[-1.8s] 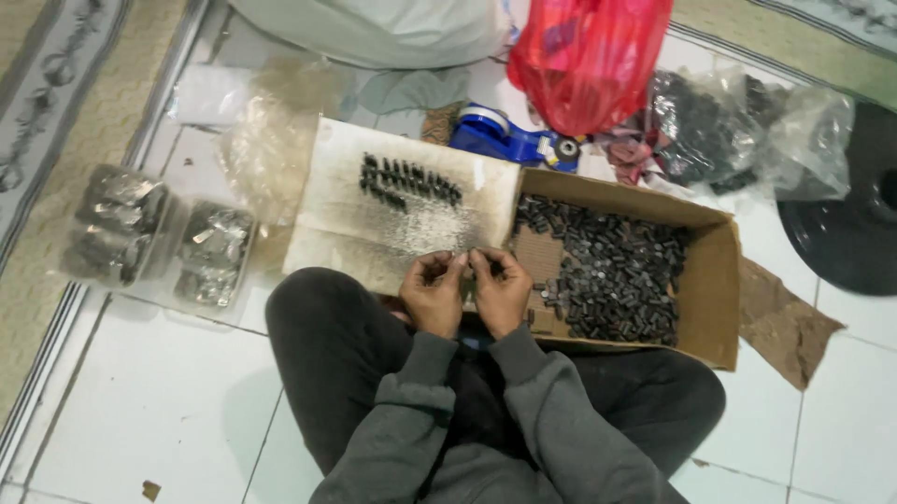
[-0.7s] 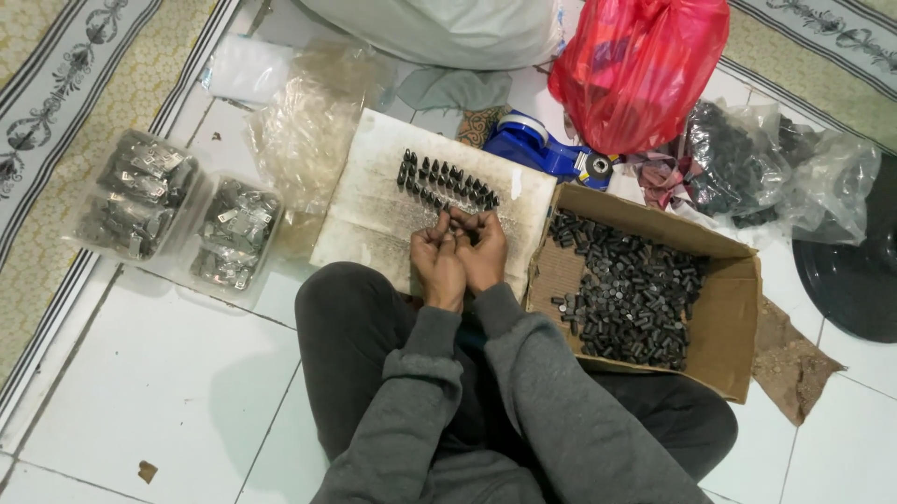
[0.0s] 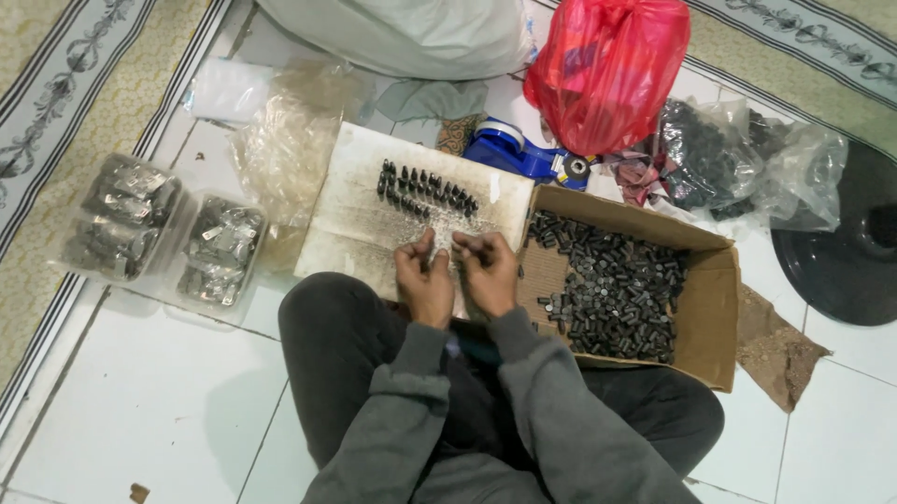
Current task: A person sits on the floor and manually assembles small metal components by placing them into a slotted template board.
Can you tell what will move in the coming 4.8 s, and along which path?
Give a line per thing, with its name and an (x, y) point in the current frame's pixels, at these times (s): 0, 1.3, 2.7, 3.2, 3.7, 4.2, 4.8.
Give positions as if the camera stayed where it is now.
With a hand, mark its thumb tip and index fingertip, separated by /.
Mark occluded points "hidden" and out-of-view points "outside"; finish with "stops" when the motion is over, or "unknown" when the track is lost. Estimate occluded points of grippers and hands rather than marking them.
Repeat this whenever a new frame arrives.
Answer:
small black metal component: hidden (592, 269) (531, 274) (556, 268) (550, 278) stops
left hand: (442, 254)/(422, 253) (561, 276)/(560, 271) (551, 269)/(549, 260) (555, 268)/(552, 259) (558, 279)/(556, 268) (553, 282)/(551, 275) (556, 282)/(552, 275)
right hand: (466, 252)/(475, 248) (605, 268)/(605, 261) (538, 272)/(531, 270) (571, 272)/(578, 266) (568, 285)/(570, 279) (563, 288)/(565, 281) (568, 288)/(563, 290)

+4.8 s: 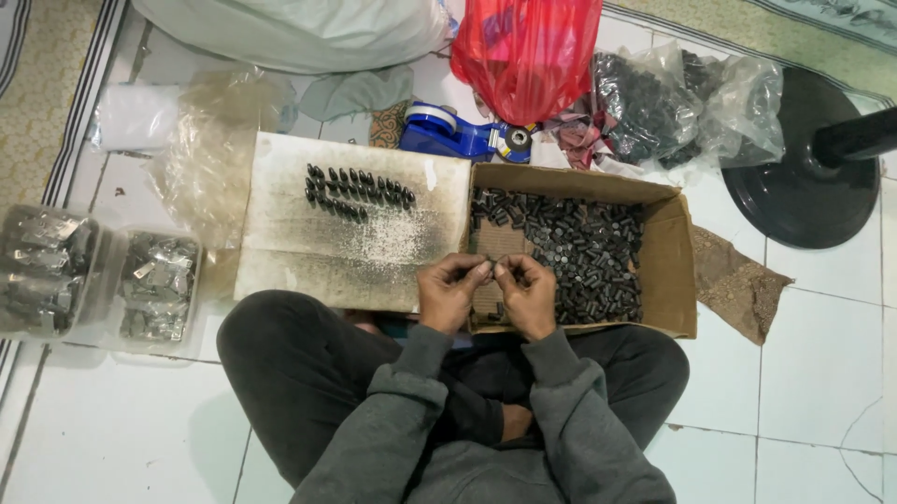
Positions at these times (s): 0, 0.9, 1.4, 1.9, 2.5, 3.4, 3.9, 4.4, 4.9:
small black metal component: (493, 263) (441, 256) (371, 230) (364, 224) (364, 222) (379, 217) stops
left hand: (484, 265)/(481, 258) (437, 258)/(423, 250) (370, 255)/(358, 255) (367, 251)/(358, 254) (369, 251)/(359, 251) (500, 279)/(491, 264) (501, 277)/(490, 257) (500, 281)/(494, 267) (528, 230)/(526, 230)
right hand: (501, 268)/(497, 271) (452, 260)/(453, 253) (388, 244)/(396, 245) (383, 246)/(396, 245) (383, 248)/(393, 248) (530, 282)/(527, 274) (553, 266)/(557, 257) (537, 261)/(545, 257) (566, 243)/(571, 238)

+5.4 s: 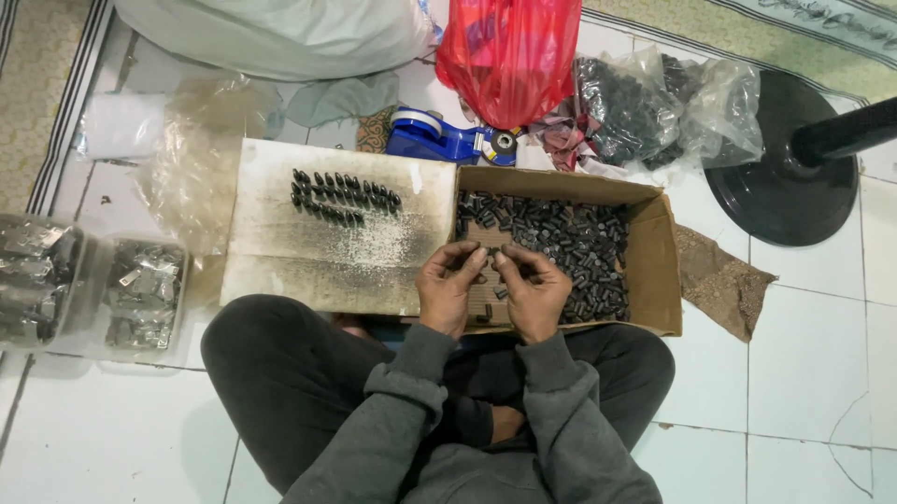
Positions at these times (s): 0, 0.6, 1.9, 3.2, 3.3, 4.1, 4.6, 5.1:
small black metal component: (493, 252) (497, 272) (489, 266) (482, 271) (479, 269) (390, 237) (373, 225) (374, 226)
left hand: (481, 254)/(475, 247) (489, 274)/(480, 263) (481, 270)/(472, 263) (473, 279)/(465, 275) (468, 277)/(458, 273) (374, 258)/(361, 249) (367, 252)/(359, 254) (368, 252)/(361, 250)
right hand: (501, 257)/(508, 250) (504, 279)/(510, 273) (496, 268)/(491, 275) (489, 268)/(485, 270) (489, 267)/(483, 271) (386, 248)/(387, 232) (379, 238)/(380, 231) (379, 240)/(380, 232)

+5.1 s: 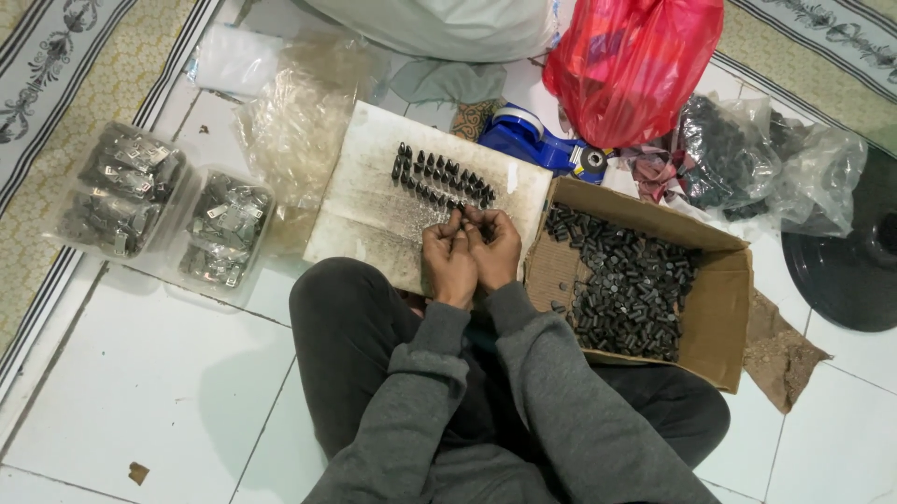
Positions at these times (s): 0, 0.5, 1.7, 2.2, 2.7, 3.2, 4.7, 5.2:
small black metal component: hidden hidden hidden (621, 261) (629, 289) (600, 307) (590, 317) (589, 308)
left hand: (459, 234)/(452, 231) (520, 261)/(512, 258) (569, 233)/(564, 231) (550, 251)/(548, 255) (608, 287)/(607, 274) (585, 312)/(585, 301) (569, 313)/(578, 305) (571, 306)/(572, 297)
right hand: (470, 224)/(474, 217) (577, 243)/(584, 239) (605, 264)/(611, 258) (614, 264)/(617, 258) (624, 294)/(623, 288) (596, 306)/(598, 298) (580, 321)/(593, 285) (585, 305)/(585, 299)

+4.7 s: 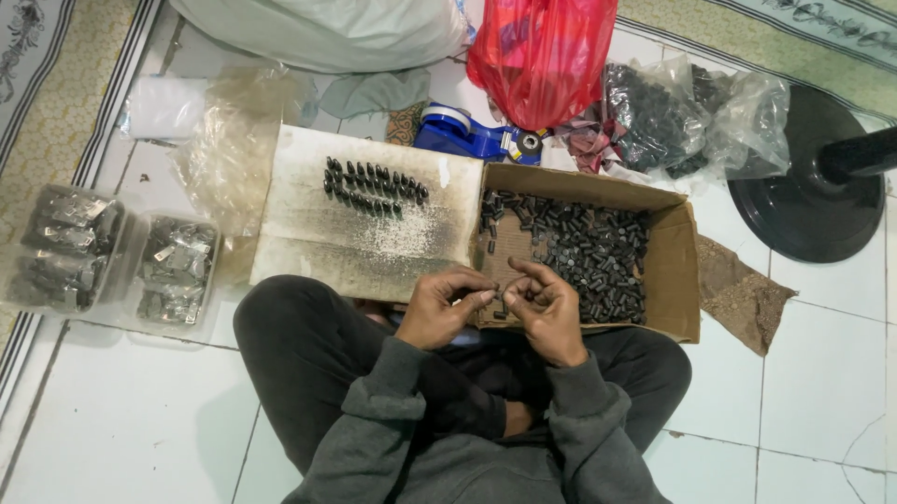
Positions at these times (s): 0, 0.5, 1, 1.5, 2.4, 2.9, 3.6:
small black metal component: (500, 291) (497, 282) (499, 282) (499, 283) (418, 243) (396, 218) (393, 213)
left hand: (486, 292)/(493, 282) (485, 285)/(485, 275) (490, 286)/(492, 279) (485, 287)/(484, 283) (421, 258)/(406, 243) (398, 245)/(396, 243) (448, 263)/(444, 260)
right hand: (506, 299)/(513, 262) (508, 282)/(508, 277) (509, 282)/(503, 291) (518, 277)/(508, 285) (431, 247)/(435, 246) (414, 229)/(423, 230) (482, 262)/(491, 262)

